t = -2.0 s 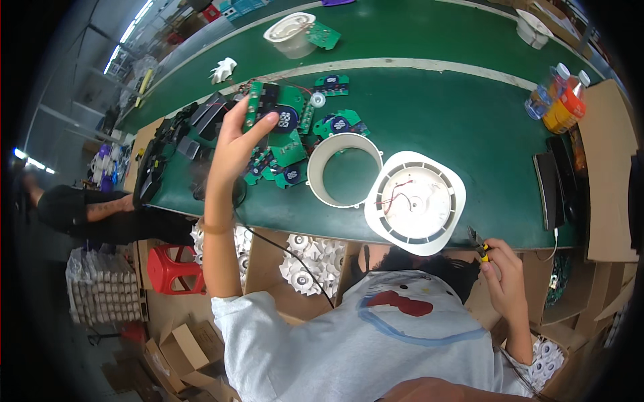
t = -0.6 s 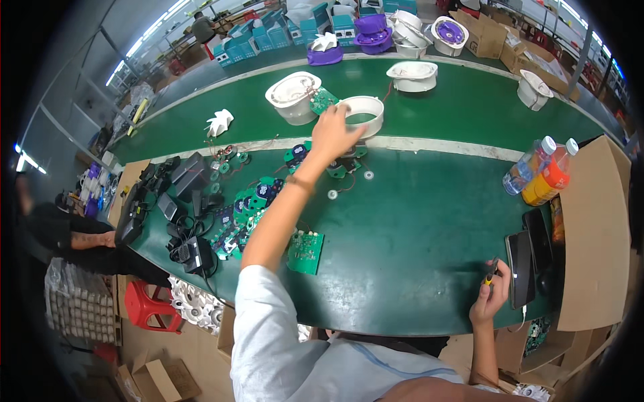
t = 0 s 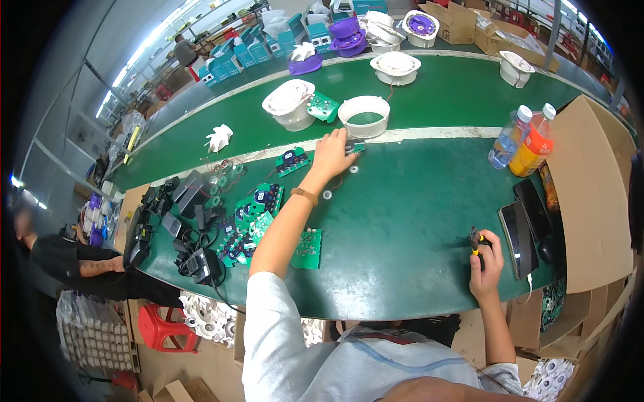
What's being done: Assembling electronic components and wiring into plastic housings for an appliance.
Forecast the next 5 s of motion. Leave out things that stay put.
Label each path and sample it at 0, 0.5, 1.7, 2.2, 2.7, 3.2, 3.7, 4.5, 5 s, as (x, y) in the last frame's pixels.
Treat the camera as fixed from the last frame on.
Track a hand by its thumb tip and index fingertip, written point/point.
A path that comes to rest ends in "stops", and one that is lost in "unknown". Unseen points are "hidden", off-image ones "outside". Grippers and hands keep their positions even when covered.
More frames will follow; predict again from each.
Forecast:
yellow-handled cutting pliers: (475, 244) (473, 244) (468, 239) (458, 253) (437, 311) (432, 329) (432, 334) (431, 340) (443, 339)
white plastic housing: (290, 105) (290, 105) (328, 96) (385, 227) (396, 278) stops
green display circuit board: (322, 107) (322, 107) (360, 108) (396, 293) (378, 321) (378, 338) (377, 342) stops
left hand: (354, 151)/(344, 138) (337, 188)/(343, 155) (334, 117)/(327, 101) (355, 255)/(366, 234) (365, 331)/(364, 294) (388, 352)/(386, 340) (387, 354)/(380, 341) (385, 360)/(377, 344) (385, 356)/(383, 343)
right hand: (471, 255)/(476, 252) (468, 254)/(474, 252) (464, 253)/(473, 252) (461, 270)/(463, 262) (445, 325)/(449, 312) (441, 347)/(448, 330) (441, 353)/(451, 333) (443, 356)/(449, 339) (449, 355)/(457, 342)

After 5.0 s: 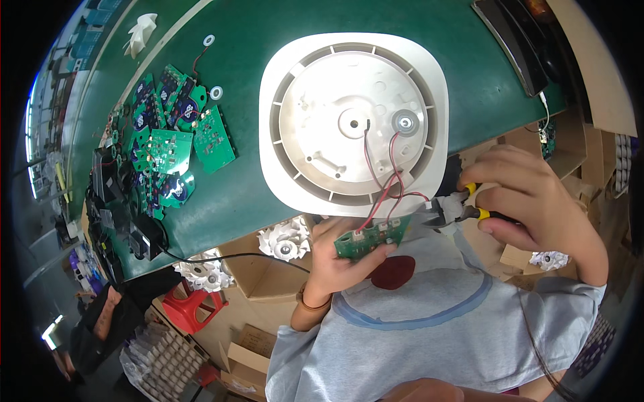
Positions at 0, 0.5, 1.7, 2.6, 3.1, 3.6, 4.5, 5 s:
yellow-handled cutting pliers: (465, 204) (440, 236) (465, 134) (512, 100) (464, 45) (470, 44) (457, 37) (449, 43)
white plastic housing: (353, 125) (353, 125) (353, 125) (353, 125) (361, 58) hidden hidden hidden
white fan impeller: (141, 33) (141, 33) (141, 33) (141, 33) (141, 33) outside (177, 157) (263, 292)
green display circuit board: (371, 236) (376, 242) (374, 234) (171, 99) stops
left hand: (387, 246)/(376, 229) (373, 238)/(367, 217) (391, 250)/(384, 233) (241, 165)/(188, 130) (337, 134)/(336, 75) outside (141, 167)/(153, 139) (231, 300)/(228, 285)
right hand: (482, 229)/(490, 207) (456, 262)/(462, 243) (483, 164)/(492, 148) (513, 115)/(513, 105) (470, 63)/(478, 53) (471, 64)/(478, 55) (467, 54)/(471, 49) (463, 54)/(464, 45)

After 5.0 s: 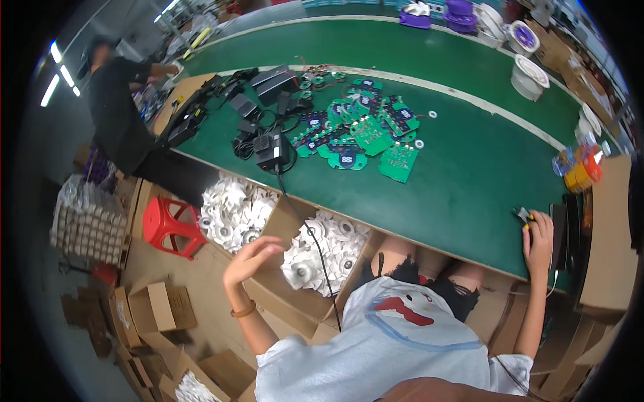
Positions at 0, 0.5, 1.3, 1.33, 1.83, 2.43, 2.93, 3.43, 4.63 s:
green display circuit board: (397, 116) (397, 116) (397, 116) (396, 108) (407, 181) (393, 218) (377, 202) (379, 200) (446, 220)
green display circuit board: (370, 135) (370, 135) (370, 135) (370, 135) (370, 135) (370, 135) (403, 119) (459, 113) (522, 187)
green display circuit board: hidden hidden hidden hidden hidden hidden (381, 117) (423, 131) (470, 211)
left hand: (275, 250)/(281, 240) (367, 148)/(357, 124) (358, 147)/(354, 138) (358, 149)/(355, 140) (369, 166)/(390, 149) (383, 221)/(388, 199) (365, 208)/(365, 189) (367, 206)/(369, 187) (456, 227)/(455, 214)
right hand: (528, 228)/(532, 224) (461, 181)/(469, 167) (399, 96)/(399, 82) (399, 90)/(398, 76) (411, 168)/(407, 151) (393, 185)/(400, 177) (417, 115)/(411, 114) (476, 105)/(473, 100) (543, 189)/(542, 183)

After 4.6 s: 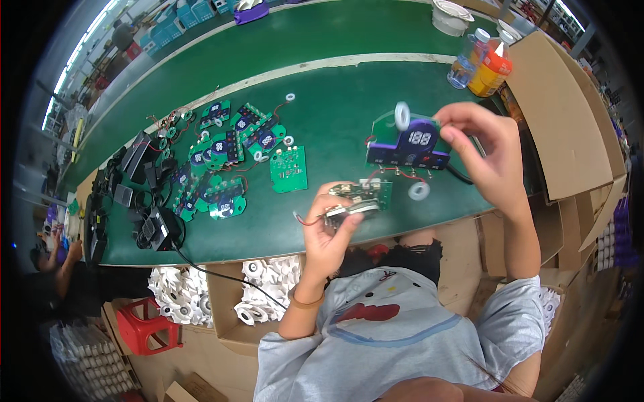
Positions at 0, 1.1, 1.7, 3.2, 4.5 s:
green display circuit board: (349, 211) (355, 224) (364, 241) (341, 239) (388, 256)
green display circuit board: (411, 142) (448, 168) (456, 181) (393, 156) (393, 156)
green display circuit board: (366, 192) (376, 202) (390, 217) (365, 208) hidden
left hand: (360, 217)/(350, 206) (372, 229)/(354, 216) (386, 245)/(370, 231) (344, 233)/(331, 216) (382, 249)/(403, 224)
right hand: (443, 127)/(438, 119) (475, 168)/(476, 161) (478, 186)/(484, 176) (398, 182)/(400, 168) (402, 224)/(396, 230)

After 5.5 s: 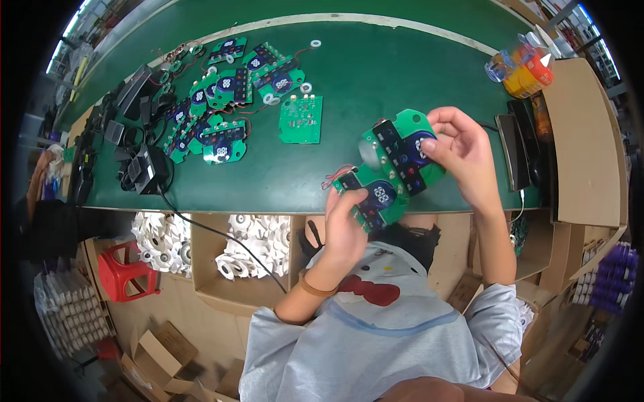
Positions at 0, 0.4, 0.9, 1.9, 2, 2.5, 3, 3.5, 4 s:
green display circuit board: (404, 153) (349, 165) (353, 192) (313, 217) (313, 217) (322, 216) hidden hidden hidden
green display circuit board: (301, 120) (301, 120) (301, 120) (304, 125) (316, 106) (399, 118) (334, 185) (335, 199) (304, 212)
left hand: (361, 192)/(360, 166) (310, 194)/(350, 155) (300, 196)/(338, 164) (272, 219)/(288, 184) (271, 220)/(287, 185) (283, 214)/(301, 181) (284, 201)/(328, 164) (304, 195)/(327, 161) (285, 201)/(310, 164)
right hand: (425, 140)/(423, 119) (366, 158)/(376, 120) (358, 192)/(355, 167) (307, 132)/(303, 108) (327, 117)/(317, 97) (401, 111)/(409, 105) (340, 192)/(350, 166) (344, 209)/(345, 155) (314, 179)/(304, 126)

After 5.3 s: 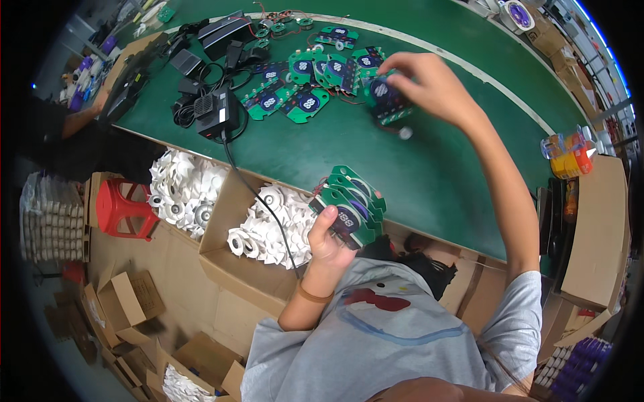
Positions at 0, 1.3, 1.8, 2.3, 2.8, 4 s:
green display circuit board: (388, 98) (416, 209) (382, 212) (366, 227) (413, 197) hidden
green display circuit board: (388, 86) (388, 86) (388, 86) (400, 73) (435, 111) (401, 212)
left hand: (327, 208)/(346, 177) (359, 193)/(414, 161) (360, 193)/(392, 165) (332, 202)/(383, 173) (363, 178)/(408, 155) (363, 189)/(412, 166)
right hand: (394, 81)/(387, 70) (430, 227)/(450, 214) (417, 98)/(420, 83) (402, 70)/(417, 68) (428, 75)/(426, 49) (408, 151)/(415, 114)

